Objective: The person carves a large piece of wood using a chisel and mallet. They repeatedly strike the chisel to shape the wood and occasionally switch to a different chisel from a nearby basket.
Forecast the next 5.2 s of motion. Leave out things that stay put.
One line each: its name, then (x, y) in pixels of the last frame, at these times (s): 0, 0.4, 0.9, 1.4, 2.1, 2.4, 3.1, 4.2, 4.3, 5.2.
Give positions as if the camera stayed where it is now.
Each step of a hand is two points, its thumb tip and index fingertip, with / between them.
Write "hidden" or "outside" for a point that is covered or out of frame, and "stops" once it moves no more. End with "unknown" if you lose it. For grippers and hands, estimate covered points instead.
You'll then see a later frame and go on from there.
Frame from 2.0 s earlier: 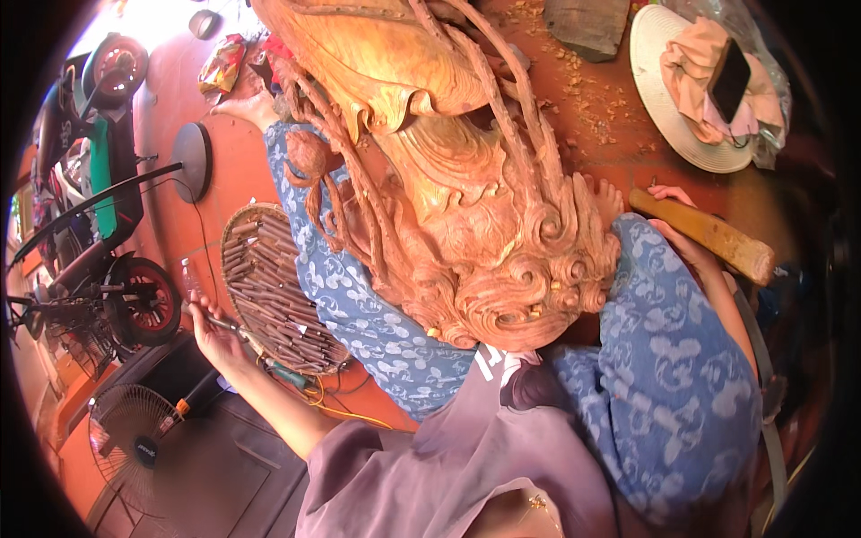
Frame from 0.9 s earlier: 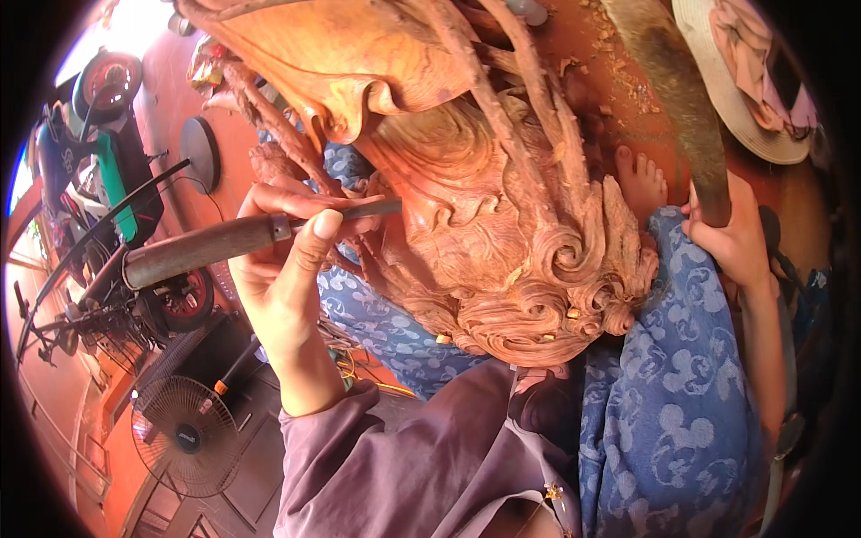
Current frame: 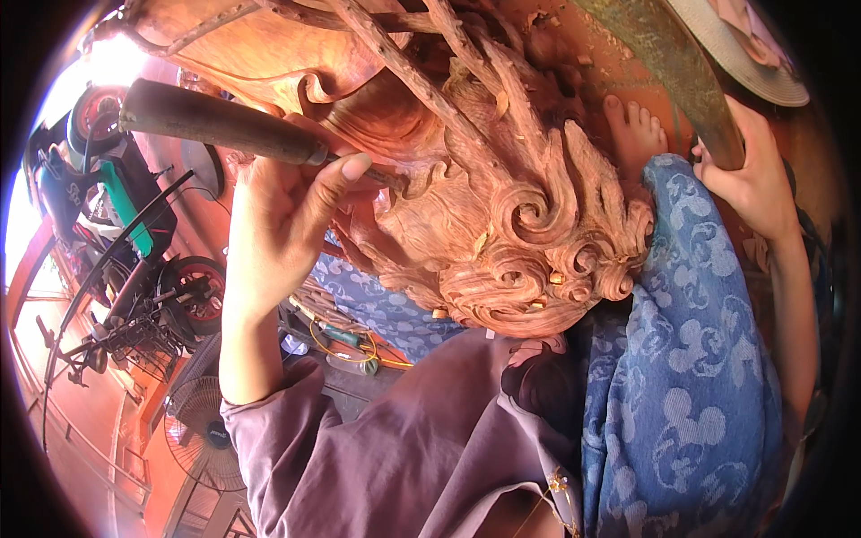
wooden-handled chisel: (269, 136) (268, 125) (291, 101) (309, 97) (203, 213) (341, 328) (362, 326) (380, 313) (378, 313) (388, 312)
curved wooden mallet: (673, 65) (669, 55) (748, 45) outside (594, 21) (596, 293) (606, 331) (595, 462) (599, 465) (620, 404)
left hand: (353, 162)/(341, 151) (358, 158)/(348, 150) (365, 153)/(350, 139) (374, 157)/(360, 145) (307, 172)/(298, 172) (372, 263)/(345, 275) (390, 239)/(363, 260) (390, 230)/(379, 253) (392, 228)/(379, 252) (406, 230)/(382, 251)
right hand: (704, 167)/(690, 109) (708, 148)/(693, 66) unknown

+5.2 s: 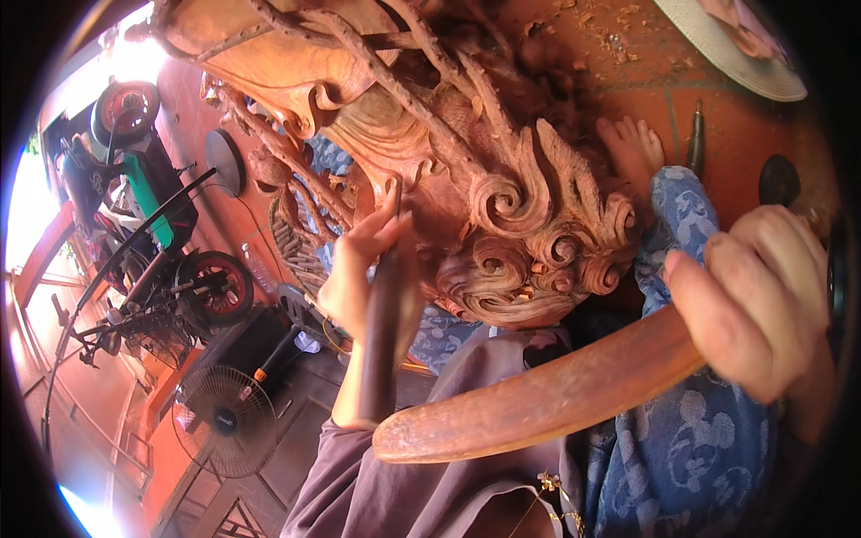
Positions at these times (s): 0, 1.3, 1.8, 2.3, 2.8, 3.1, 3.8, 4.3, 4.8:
wooden-handled chisel: (386, 296) (242, 244) (278, 237) (316, 191) (338, 166) (347, 156) (202, 217) (268, 202) (385, 208)
curved wooden mallet: (592, 383) (577, 96) (577, 92) (506, 125) (542, 158) (538, 98) (573, 111) (566, 112) (550, 111)
left hand: (405, 222)/(383, 240) (161, 171)/(287, 272) (192, 139)/(328, 266) (220, 155)/(284, 105) (325, 178)/(286, 104) (406, 136)/(379, 109) (123, 132)/(253, 267) (200, 80)/(318, 236) (323, 85)/(412, 219)
right hand: (693, 280)/(695, 258) (650, 182)/(652, 107) (658, 186)/(659, 109) (680, 216)/(693, 122) (671, 207)/(686, 141) (673, 194)/(696, 115) (662, 210)/(665, 148) (654, 213)/(656, 153) (646, 213)/(653, 149)

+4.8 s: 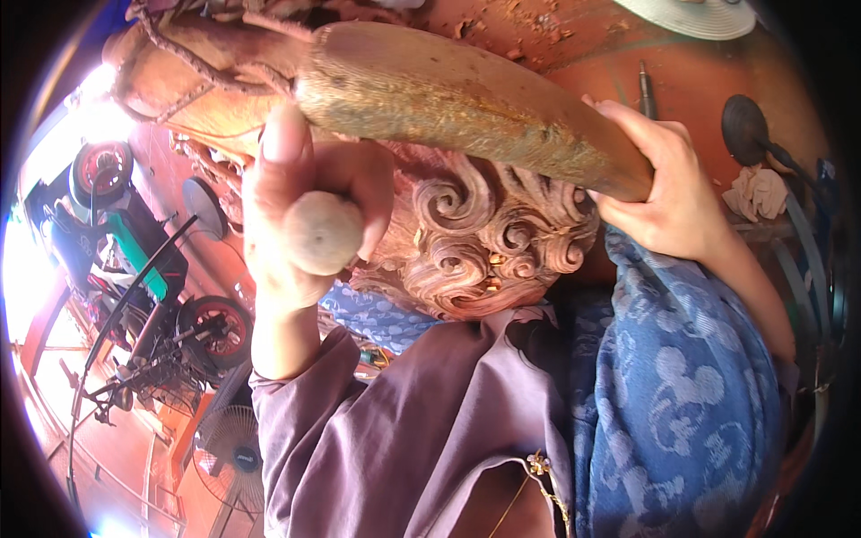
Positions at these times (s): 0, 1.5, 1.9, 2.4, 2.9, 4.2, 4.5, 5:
wooden-handled chisel: (323, 231) (208, 290) (222, 249) hidden hidden (126, 230) (195, 200) (215, 153)
curved wooden mallet: (484, 105) (517, 95) (518, 92) (431, 105) (418, 108) (527, 32) (513, 56) (523, 44)
left hand: (247, 139)/(355, 236) (144, 227)/(258, 307) (155, 176)/(265, 267) (208, 168)/(311, 174) (328, 151)/(322, 136) (75, 169)/(168, 254) (135, 144)/(233, 218) (176, 101)/(248, 178)
right hand: (601, 184)/(594, 118) (611, 178)/(599, 101) (611, 181)/(602, 102) (625, 146)/(616, 68) (621, 156)/(623, 84) (623, 145)/(608, 52) (628, 152)/(613, 69) (620, 144)/(601, 69)

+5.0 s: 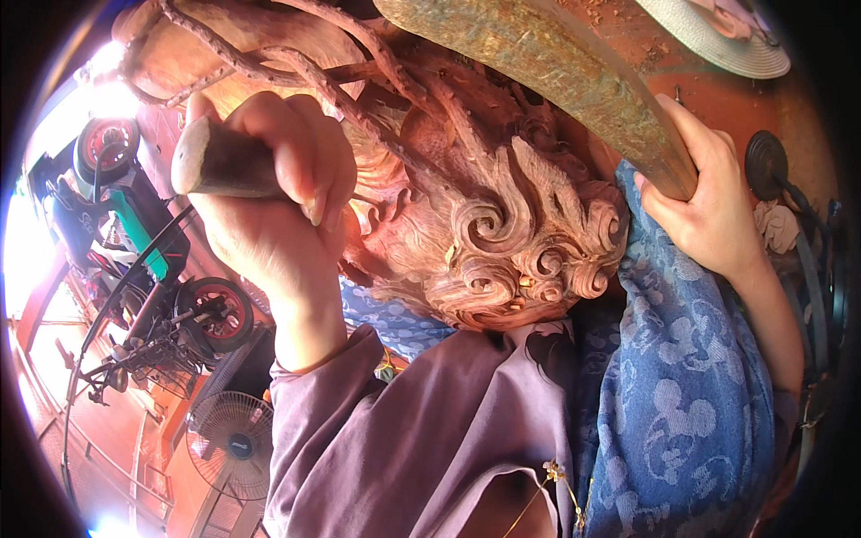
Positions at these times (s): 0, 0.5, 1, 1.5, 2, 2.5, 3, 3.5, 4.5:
wooden-handled chisel: (242, 164) (293, 84) (359, 136) (306, 161) (392, 170) (582, 328) (464, 284) (435, 264) (461, 248)
curved wooden mallet: (565, 65) (497, 9) (539, 26) (636, 50) (538, 73) (648, 98) (690, 160) (704, 319) (683, 317)
left hand: (196, 100)/(279, 194) (246, 43)/(323, 54) (264, 80)/(357, 192) (213, 90)/(337, 178) (341, 104)/(408, 101) (545, 379)/(548, 330) (555, 408)/(578, 374) (516, 405)/(552, 365) (520, 382)/(517, 350)
right hand: (647, 179)/(640, 102) (687, 107)/(652, 8) (726, 141)/(701, 37) (692, 150)/(685, 55) (674, 181)/(677, 89) (670, 189)/(674, 142) (706, 208)/(712, 174) (684, 208)/(701, 214) (641, 222)/(665, 218)

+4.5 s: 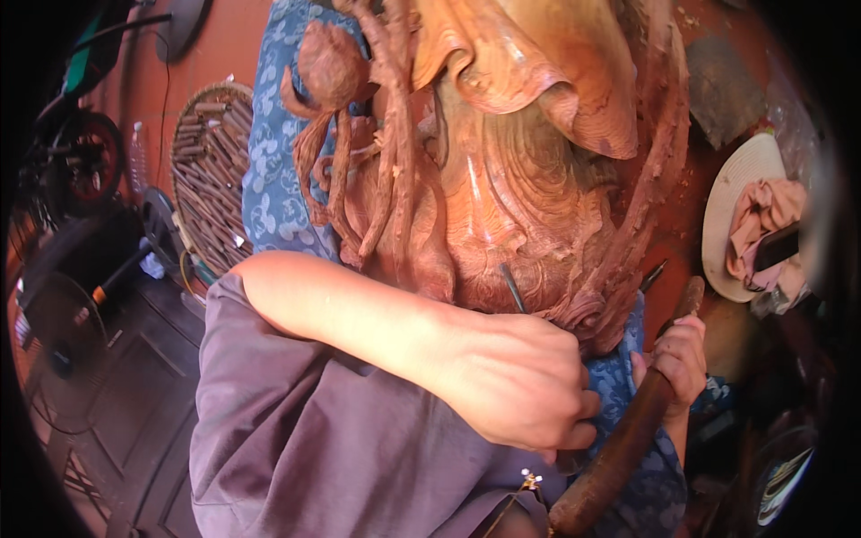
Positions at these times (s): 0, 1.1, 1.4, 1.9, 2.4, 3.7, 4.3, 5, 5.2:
wooden-handled chisel: (519, 303) (479, 308) (482, 296) (487, 295) (489, 293) (531, 281) (597, 452) outside outside
curved wooden mallet: (639, 420) (625, 423) (626, 415) (626, 415) (642, 421) (678, 428) (670, 410) (654, 355) (649, 317)
left hand: (548, 445)/(551, 418) (511, 465)/(528, 420) (515, 457)/(531, 412) (521, 458)/(535, 415) (511, 460)/(526, 417) (594, 469)/(613, 413) (559, 477)/(568, 426) outside outside
right hand: (634, 351)/(657, 361) (625, 367)/(646, 371) (629, 358)/(648, 361) (632, 358)/(650, 363) (661, 351)/(674, 371) (684, 342)/(700, 356) (658, 340)/(675, 347) (634, 332)/(651, 326) (626, 324)/(643, 307)

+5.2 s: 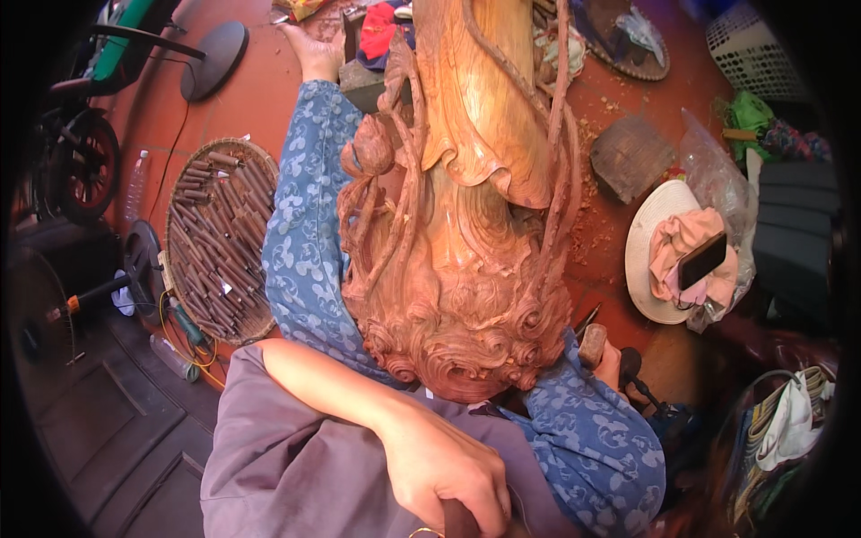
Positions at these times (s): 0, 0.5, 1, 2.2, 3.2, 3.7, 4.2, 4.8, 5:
wooden-handled chisel: (459, 519) (368, 392) (558, 452) (480, 320) (492, 303) (497, 294) (490, 299) (488, 309) (493, 301)
curved wooden mallet: (592, 346) (582, 337) (635, 412) (619, 400) (637, 405) (638, 406) (624, 409) stops
left hand: (454, 532)/(474, 527) (421, 494)/(435, 483) (521, 465)/(542, 422) (558, 431)/(567, 387) (593, 394)/(579, 362) (607, 373)/(589, 344) (591, 390)/(589, 358) (580, 405)/(580, 370) (594, 391)/(589, 358)
right hand: (573, 355)/(585, 339) (569, 350)/(585, 335) (613, 356)/(629, 351) (591, 364)/(611, 361) (605, 362)/(623, 359) (603, 361)/(618, 356) (595, 358)/(609, 355) stops

